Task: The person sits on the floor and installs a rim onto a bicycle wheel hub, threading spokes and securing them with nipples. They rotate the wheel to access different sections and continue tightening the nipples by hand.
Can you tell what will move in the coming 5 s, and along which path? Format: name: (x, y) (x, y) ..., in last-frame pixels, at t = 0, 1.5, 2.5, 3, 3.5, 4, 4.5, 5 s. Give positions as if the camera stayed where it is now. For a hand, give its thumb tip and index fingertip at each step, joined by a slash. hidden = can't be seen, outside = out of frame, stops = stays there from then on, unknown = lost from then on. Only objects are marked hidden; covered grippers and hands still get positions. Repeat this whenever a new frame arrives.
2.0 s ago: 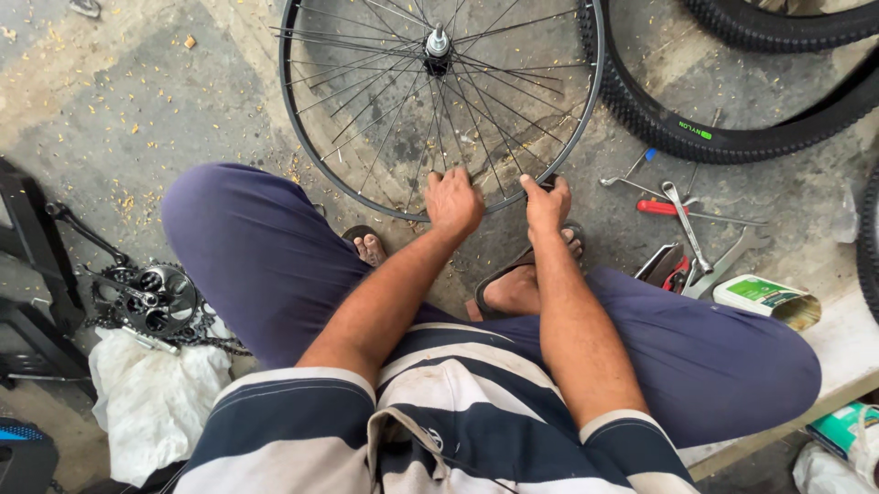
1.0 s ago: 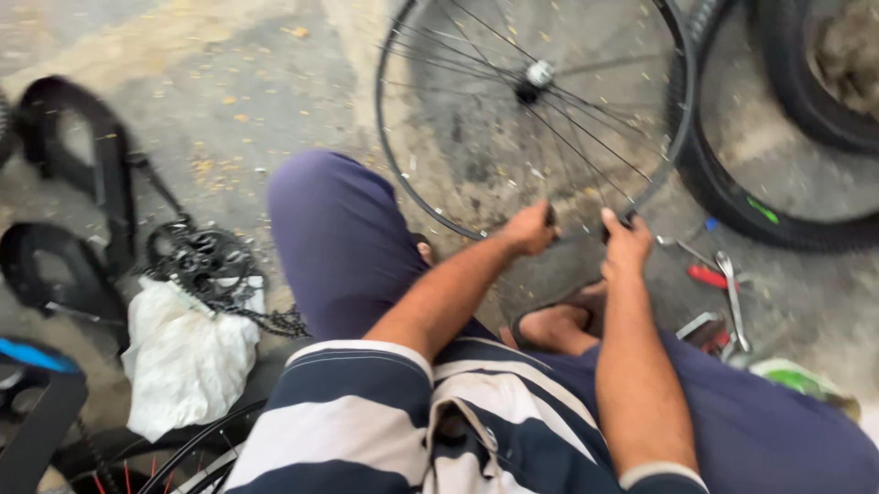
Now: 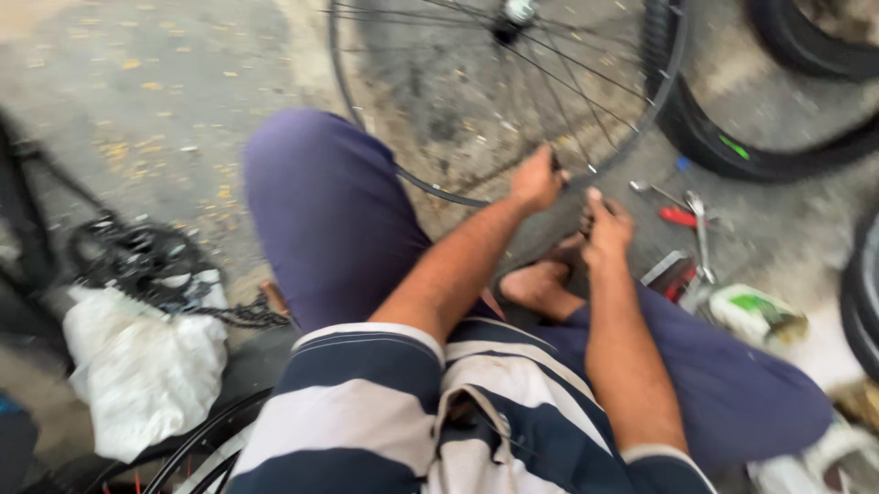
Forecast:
spoked bicycle wheel: (508, 34) (492, 59) (490, 54) (488, 58) (486, 59) (485, 60) (493, 56) (498, 67)
left hand: (570, 171)/(553, 154) (564, 181)/(547, 166) (564, 174)/(546, 151) (562, 174)/(540, 154) (561, 174)/(540, 152) (545, 160)/(533, 148) (517, 178)/(507, 166) (550, 183)/(544, 168)
right hand: (591, 187)/(592, 196) (561, 191)/(570, 185) (556, 186)/(567, 179) (555, 187)/(566, 178) (565, 197)/(563, 181) (566, 206)/(561, 182) (570, 186)/(569, 177) (568, 202)/(571, 194)

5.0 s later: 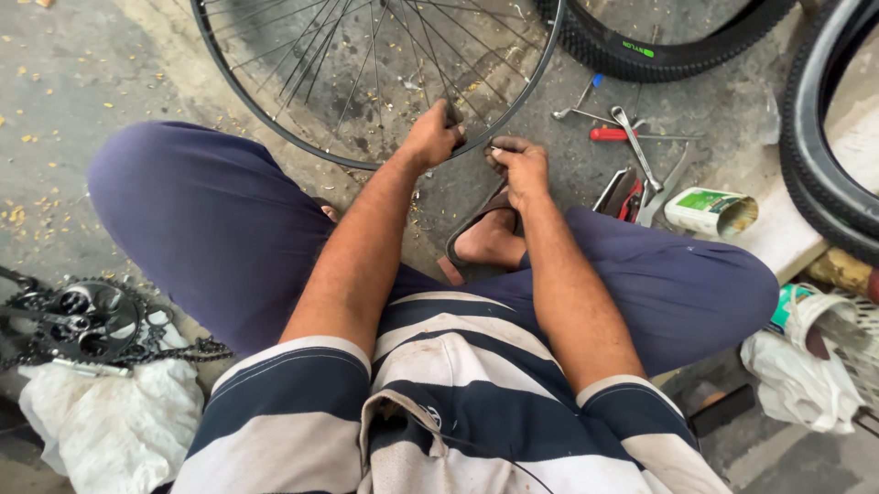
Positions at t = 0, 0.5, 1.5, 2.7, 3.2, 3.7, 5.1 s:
spoked bicycle wheel: (378, 21) (384, 34) (392, 25) (386, 15) (385, 19) outside outside
left hand: (467, 127)/(458, 114) (485, 126)/(470, 109) (488, 131)/(468, 107) (483, 130)/(466, 110) (485, 128)/(468, 108) (487, 120)/(471, 98) (368, 4)/(363, 7)
right hand: (489, 140)/(490, 132) (488, 144)/(493, 137) (484, 143)/(500, 130) (484, 144)/(495, 117) (485, 143)/(492, 119) (494, 133)/(491, 116) (510, 100)/(495, 118)

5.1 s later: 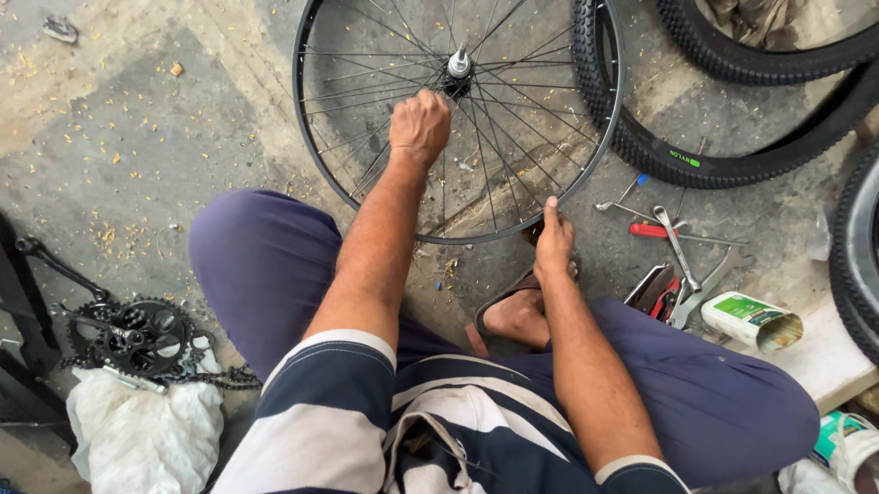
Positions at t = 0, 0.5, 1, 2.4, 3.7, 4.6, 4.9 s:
spoked bicycle wheel: (457, 80) (457, 79) (457, 75) (438, 77) (408, 111) (408, 123) (406, 119)
left hand: (437, 103)/(432, 104) (436, 107)/(430, 107) (451, 189)/(442, 183) (496, 199)/(485, 193) (521, 211)/(504, 207) (524, 212)/(512, 210) (524, 210)/(514, 208)
right hand: (555, 197)/(539, 209) (514, 212)/(526, 213) (515, 208)/(526, 210) (543, 166)/(553, 168) (561, 233)/(567, 230) (537, 233)/(553, 225) (529, 233)/(547, 226)

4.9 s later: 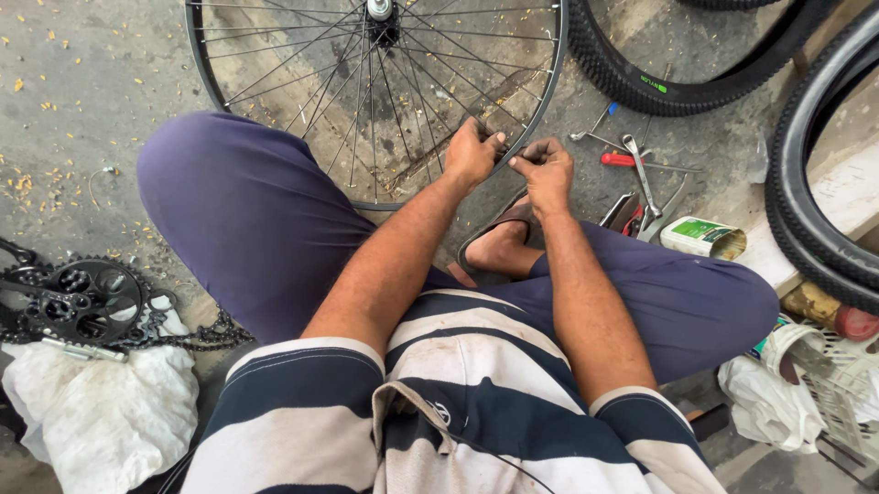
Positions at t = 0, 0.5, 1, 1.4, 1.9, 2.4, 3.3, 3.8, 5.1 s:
spoked bicycle wheel: (378, 34) (385, 18) (384, 13) (385, 14) (384, 12) (385, 11) (385, 14) (384, 19) (392, 47)
left hand: (503, 135)/(492, 134) (505, 126)/(486, 117) (494, 117)/(480, 105) (499, 127)/(501, 119) (503, 122)/(499, 119) (505, 123)/(501, 117) (499, 126)/(498, 119) (464, 121)/(450, 93) (501, 146)/(487, 137)
right hand: (509, 159)/(527, 150) (506, 139)/(513, 127) (505, 133)/(509, 122) (503, 133)/(507, 123) (504, 133)/(510, 119) (509, 132)/(512, 119) (513, 131)/(510, 118) (509, 140)/(505, 128) (530, 155)/(532, 158)

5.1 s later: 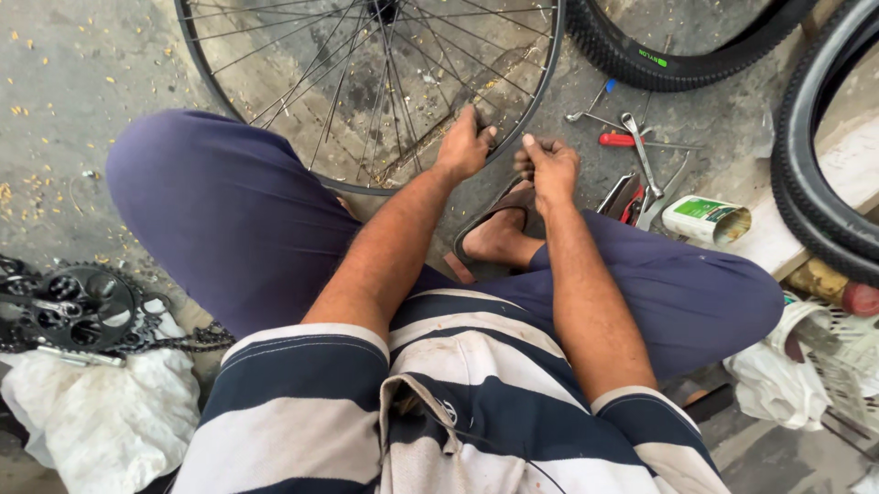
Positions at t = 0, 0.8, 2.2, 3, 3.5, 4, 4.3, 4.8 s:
spoked bicycle wheel: (376, 30) (380, 34) (381, 1) outside outside outside outside outside
left hand: (495, 130)/(480, 121) (498, 127)/(484, 122) (505, 124)/(484, 111) (506, 120)/(484, 109) (492, 122)/(496, 117) (499, 124)/(496, 119) (501, 125)/(496, 120) (461, 77)/(470, 57)
right hand: (525, 138)/(528, 141) (506, 151)/(524, 143) (505, 141)/(509, 132) (503, 139)/(508, 130) (504, 145)/(507, 137) (502, 133)/(506, 127) (502, 135)/(505, 130) (505, 118)/(508, 124)

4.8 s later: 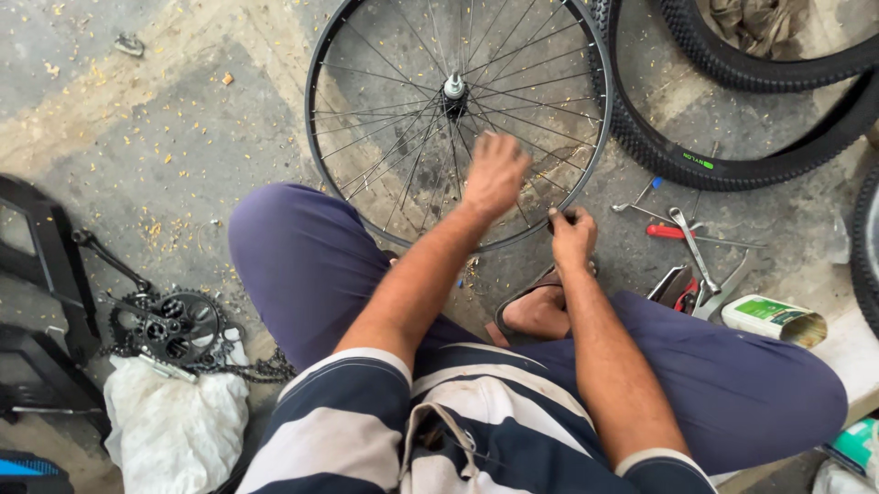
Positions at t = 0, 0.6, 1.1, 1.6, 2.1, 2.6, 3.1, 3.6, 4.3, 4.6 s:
spoked bicycle wheel: (457, 102) (461, 98) (459, 100) (459, 100) (460, 96) (458, 98) (462, 91) (407, 141) (362, 185) (355, 185)
left hand: (512, 173)/(522, 157) (409, 119)/(411, 119) (460, 141)/(449, 128) (476, 124)/(461, 122) (448, 192)/(448, 178) (513, 222)/(497, 212) (515, 194)/(509, 179) (388, 232)/(392, 210) (289, 240)/(303, 228) (275, 238)/(293, 227)
right hand: (552, 208)/(556, 214) (552, 202)/(561, 204) (553, 205)/(562, 208) (553, 203)/(563, 206) (548, 201)/(557, 202) (543, 205)/(550, 197) (577, 178)/(592, 152) (715, 307)/(730, 303) (566, 305)/(578, 297) (592, 293)/(604, 291)

